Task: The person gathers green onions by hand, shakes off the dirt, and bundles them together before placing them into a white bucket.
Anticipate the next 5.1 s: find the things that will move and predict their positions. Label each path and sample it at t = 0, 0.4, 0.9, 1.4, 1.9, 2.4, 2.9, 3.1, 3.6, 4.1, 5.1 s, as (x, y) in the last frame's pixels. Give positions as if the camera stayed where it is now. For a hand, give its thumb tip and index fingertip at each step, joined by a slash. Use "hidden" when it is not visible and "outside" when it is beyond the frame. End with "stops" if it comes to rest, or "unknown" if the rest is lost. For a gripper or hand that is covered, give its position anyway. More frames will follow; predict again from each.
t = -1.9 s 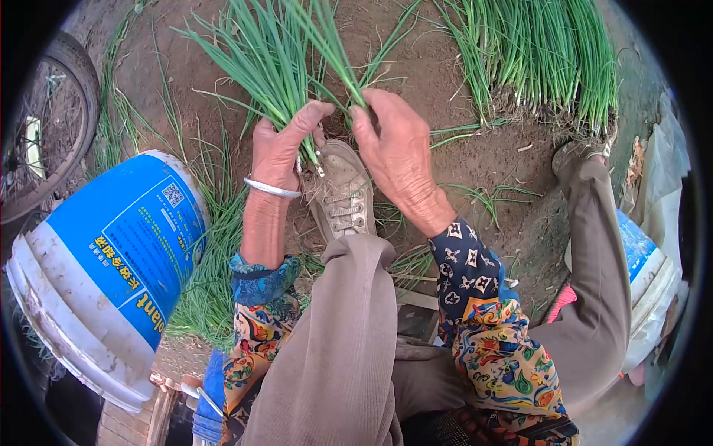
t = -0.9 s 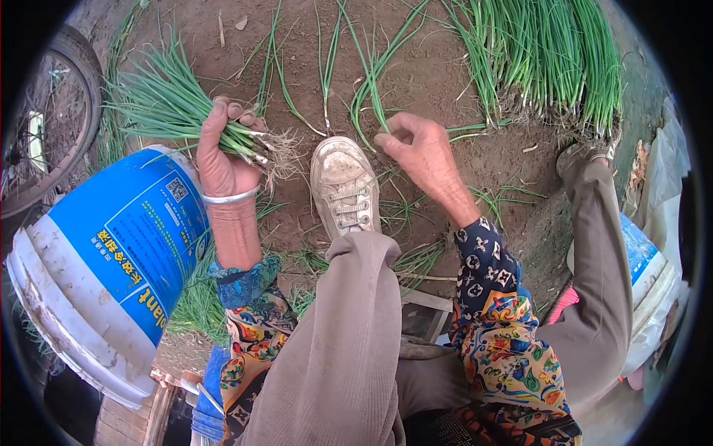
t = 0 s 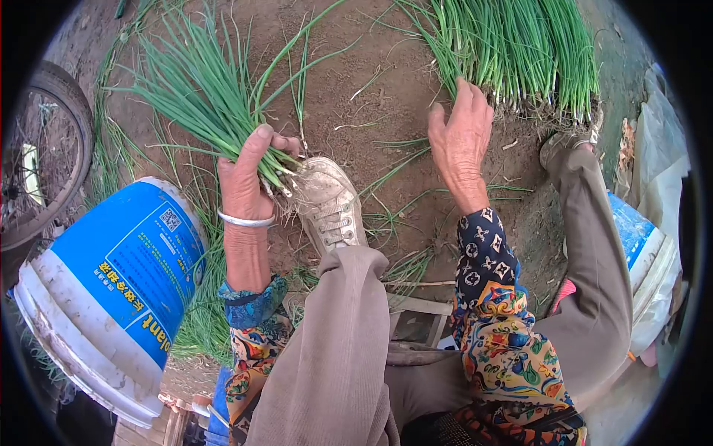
thick bunch of green onions: (221, 117) (217, 112) (219, 122) (258, 105) (226, 109) (218, 116) (224, 117) (232, 115) (243, 115) (271, 111) (189, 144)
left hand: (265, 127)/(265, 132) (263, 122)/(261, 131) (259, 126)/(258, 139) (308, 128)/(298, 118) (273, 126)/(265, 126) (262, 124)/(256, 124) (270, 122)/(264, 124) (279, 121)/(274, 123) (287, 126)/(286, 125) (326, 135)/(314, 125) (244, 138)/(227, 135)
right hand: (441, 106)/(460, 79) (352, 171)/(341, 149) (338, 150)/(350, 146) (322, 157)/(324, 150) (430, 40)/(454, 31) (408, 90)/(411, 85) (404, 101)/(406, 98) (383, 123)/(397, 120) (388, 115)/(390, 112) (360, 140)/(355, 144) (409, 88)/(404, 99)

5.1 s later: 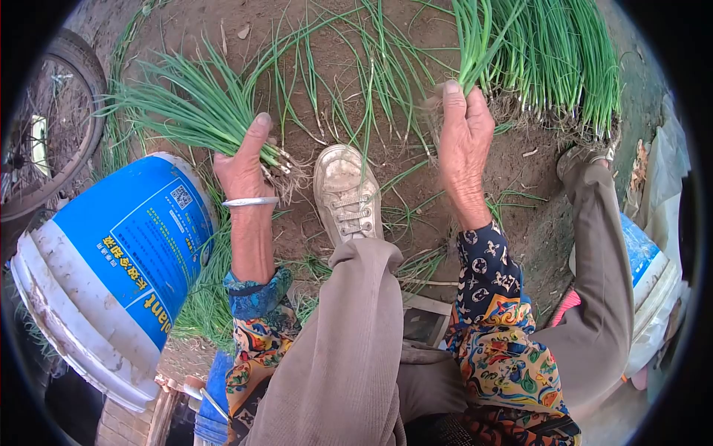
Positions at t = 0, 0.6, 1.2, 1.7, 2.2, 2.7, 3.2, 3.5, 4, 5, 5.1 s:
thick bunch of green onions: (209, 119) (240, 103) (208, 92) (310, 86) (305, 84) (309, 86) (327, 81) (315, 79) (342, 77) (255, 96) (253, 97)
left hand: (269, 118)/(251, 114) (283, 117)/(283, 102) (249, 104)/(258, 77) (368, 123)/(359, 111) (361, 119)/(356, 115) (358, 121)/(353, 119) (385, 132)/(372, 115) (373, 125)/(358, 114) (394, 129)/(375, 109) (305, 118)/(298, 111) (302, 118)/(295, 111)
right hand: (444, 85)/(436, 95) (419, 140)/(430, 127) (386, 83)/(394, 75) (445, 108)/(443, 115) (484, 91)/(493, 92) (458, 97)/(467, 99) (392, 154)/(393, 135) (429, 107)/(443, 104) (413, 137)/(423, 130) (419, 116)/(426, 109) (423, 113)/(430, 107)

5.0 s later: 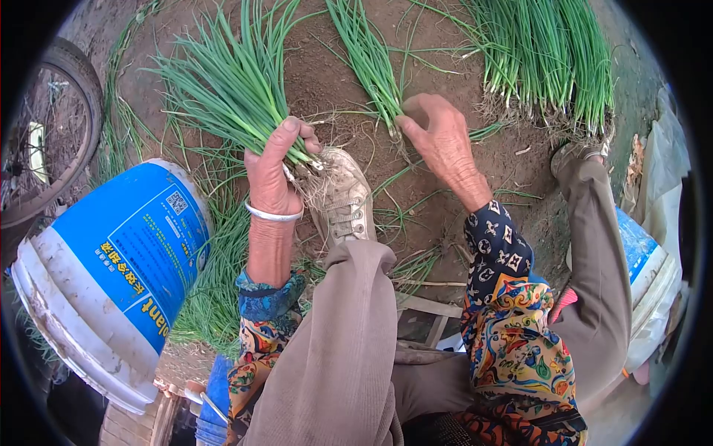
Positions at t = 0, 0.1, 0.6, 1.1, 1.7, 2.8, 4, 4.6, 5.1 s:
thick bunch of green onions: (245, 103) (243, 104) (251, 103) (260, 101) (280, 98) hidden hidden hidden (56, 361)
left hand: (294, 122)/(288, 116) (291, 123)/(285, 116) (299, 124)/(295, 117) (308, 125)/(302, 114) (328, 131)/(325, 126) outside/(551, 443) unknown
right hand: (408, 117)/(415, 110) (412, 113)/(419, 108) (415, 120)/(423, 118) (402, 123)/(404, 124) (376, 139)/(381, 133) unknown

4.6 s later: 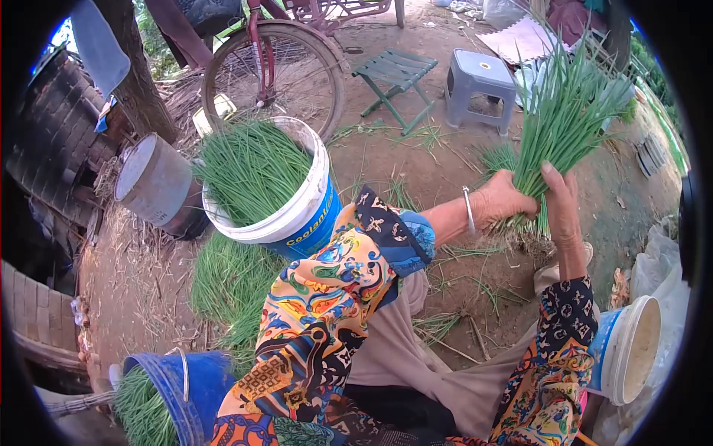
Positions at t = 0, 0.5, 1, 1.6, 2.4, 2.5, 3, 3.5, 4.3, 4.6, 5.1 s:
thick bunch of green onions: (550, 143) (226, 152) (241, 170) (249, 161) (250, 146) stops
large loose batch of green onions: hidden hidden hidden hidden (509, 197) (509, 197) (509, 197) (512, 203) (456, 215) (461, 212) (462, 206)
clump of thin onion scraps: hidden (407, 210) (407, 210) (407, 210) (407, 210) (407, 210) (415, 206) (377, 219) (395, 205) stops
left hand: (537, 209)/(537, 202) (255, 169)/(253, 171) (293, 203)/(290, 206) (279, 210)/(265, 208) (332, 146)/(321, 151) (398, 188)/(392, 181) (407, 231)/(427, 221) (374, 260)/(376, 253) (463, 222)/(457, 221) (468, 220)/(463, 216) (459, 209)/(454, 211)
right hand: (547, 158)/(540, 141) (546, 163)/(537, 156) (543, 165)/(536, 161) (565, 174)/(557, 169) (567, 234)/(569, 233) (556, 239)/(561, 239) (532, 217)/(559, 214) (529, 226)/(541, 219) (515, 221)/(533, 214) (500, 226)/(512, 224) (488, 216)/(499, 212)

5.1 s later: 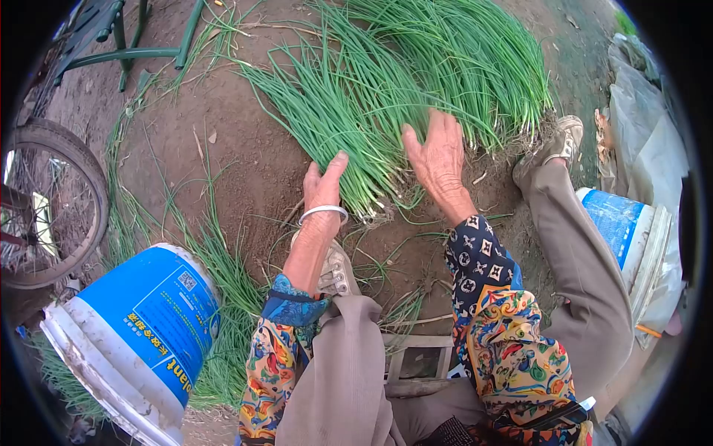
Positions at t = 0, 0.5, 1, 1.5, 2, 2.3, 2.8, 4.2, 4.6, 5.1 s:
large loose batch of green onions: (345, 125) (322, 116) (308, 122) stops
small bunch of green onions: hidden hidden hidden hidden (305, 156) (303, 156) (308, 155) (296, 153) (264, 166) (222, 183)
left hand: (343, 153)/(335, 147) (303, 124)/(309, 118) (293, 169)/(280, 171) (327, 186)/(317, 192) (318, 192)/(315, 195) (299, 199)/(297, 203) (305, 185)/(305, 181) (320, 184)/(317, 180) (292, 187)/(289, 186) (258, 196)/(264, 201)
right hand: (408, 132)/(427, 112) (393, 97)/(395, 80) (402, 141)/(404, 132) (369, 152)/(375, 142) (328, 192)/(336, 186) (325, 191)/(338, 186) (320, 195)/(322, 201) (327, 189)/(326, 196) (365, 156)/(357, 160) (319, 171)/(331, 167)

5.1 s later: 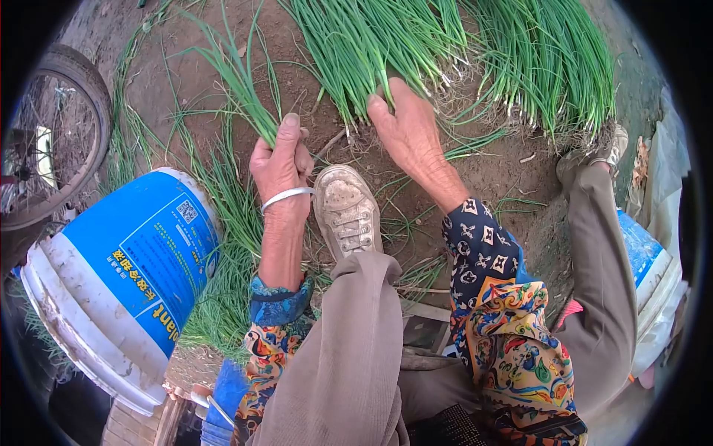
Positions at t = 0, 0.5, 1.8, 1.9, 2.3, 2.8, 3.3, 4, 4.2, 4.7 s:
small bunch of green onions: (247, 98) (287, 84) (262, 99) (237, 105) (341, 89) (289, 105) (217, 120) (243, 114) (246, 114) (269, 107)
left hand: (291, 117)/(295, 126) (323, 115)/(319, 123) (290, 125)/(289, 125) (267, 128)/(267, 126) (349, 128)/(345, 118) (304, 127)/(321, 125) (232, 131)/(248, 130) (271, 127)/(283, 130) (271, 127)/(284, 131) (305, 126)/(311, 126)
right hand: (370, 102)/(383, 102) (373, 106)/(380, 101) (436, 106)/(423, 98) (425, 120)/(423, 118) (372, 125)/(378, 125) (315, 158)/(325, 149) (345, 141)/(366, 128) (372, 107)/(377, 106) (361, 113)/(375, 110) (357, 115)/(352, 113)

